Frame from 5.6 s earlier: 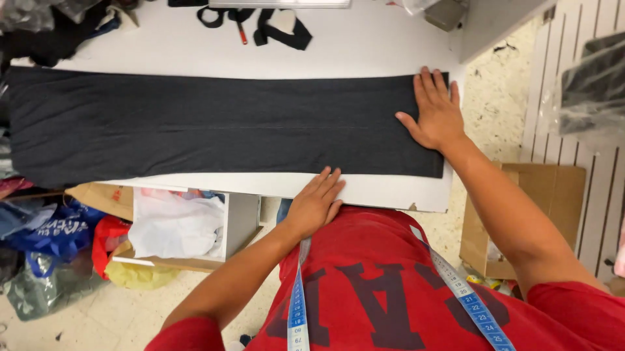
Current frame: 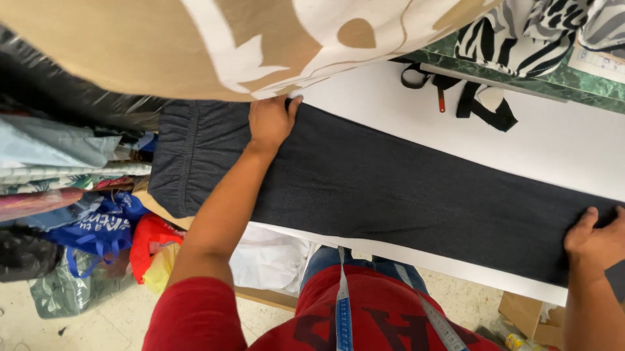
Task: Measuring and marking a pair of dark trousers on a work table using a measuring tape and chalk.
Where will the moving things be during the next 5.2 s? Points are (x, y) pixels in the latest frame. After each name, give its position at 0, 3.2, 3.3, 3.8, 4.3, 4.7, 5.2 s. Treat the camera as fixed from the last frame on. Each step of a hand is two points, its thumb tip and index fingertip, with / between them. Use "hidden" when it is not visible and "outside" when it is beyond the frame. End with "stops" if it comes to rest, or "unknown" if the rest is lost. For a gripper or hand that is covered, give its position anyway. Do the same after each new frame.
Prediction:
dark trousers: (366, 185) (383, 187) stops
blue and white measuring tape: (343, 307) (248, 260) (119, 302) (301, 217) (397, 172) (349, 193) (257, 136)
left hand: (299, 99)/(288, 85) (314, 287)/(322, 286) (250, 250)/(261, 245) unknown

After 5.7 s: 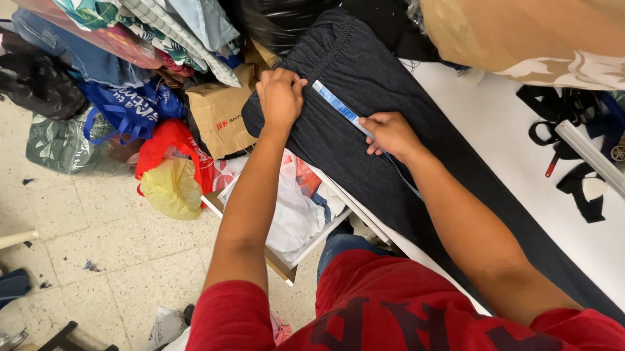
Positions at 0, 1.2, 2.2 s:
blue and white measuring tape: (352, 117) (377, 149) (380, 153)
left hand: (305, 81)/(297, 85) (301, 89)/(305, 75) (329, 123)/(318, 93)
right hand: (363, 121)/(361, 127) (349, 116)/(347, 123) (347, 119)/(347, 126)

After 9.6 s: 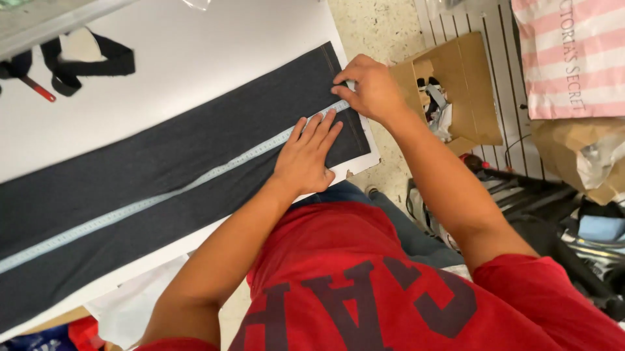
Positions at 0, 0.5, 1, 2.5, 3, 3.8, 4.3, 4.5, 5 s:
white tailor's chalk: (81, 46) (81, 46) hidden hidden (341, 107) (337, 101) (338, 100) (359, 113) (348, 120)
left hand: (327, 170)/(339, 122) (343, 156)/(338, 118) (349, 164)/(339, 119) (353, 158)/(349, 126) (346, 159)/(345, 126) (344, 165)/(345, 125) (344, 168)/(344, 122) (346, 169)/(345, 124) (345, 164)/(344, 125)
right hand: (336, 89)/(336, 80) (336, 89)/(332, 82) (340, 102)/(339, 98) unknown

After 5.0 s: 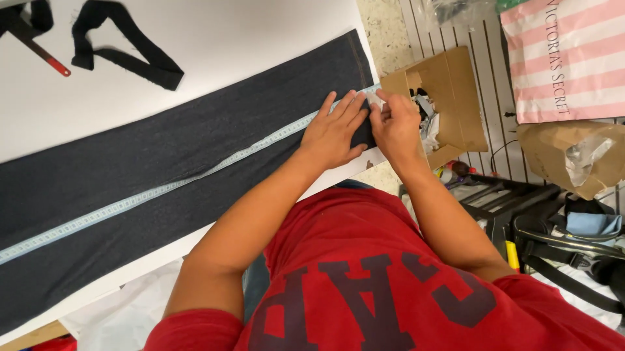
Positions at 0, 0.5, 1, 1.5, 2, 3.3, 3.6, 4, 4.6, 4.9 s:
blue and white measuring tape: (176, 185) (171, 186) (170, 185) (174, 183) (176, 181) (169, 185) (178, 183) (184, 177) stops
white tailor's chalk: (375, 99) (372, 102) (376, 106) (422, 83) (371, 81) (435, 95) (394, 94) stops
right hand: (375, 103)/(377, 90) (373, 105)/(375, 97) (373, 107)/(374, 97) (423, 90)/(430, 73) (373, 86)/(373, 72) (430, 77)/(428, 76) (382, 91)/(378, 83) (392, 90)/(379, 84) (399, 89)/(386, 87) (388, 90)/(378, 81)

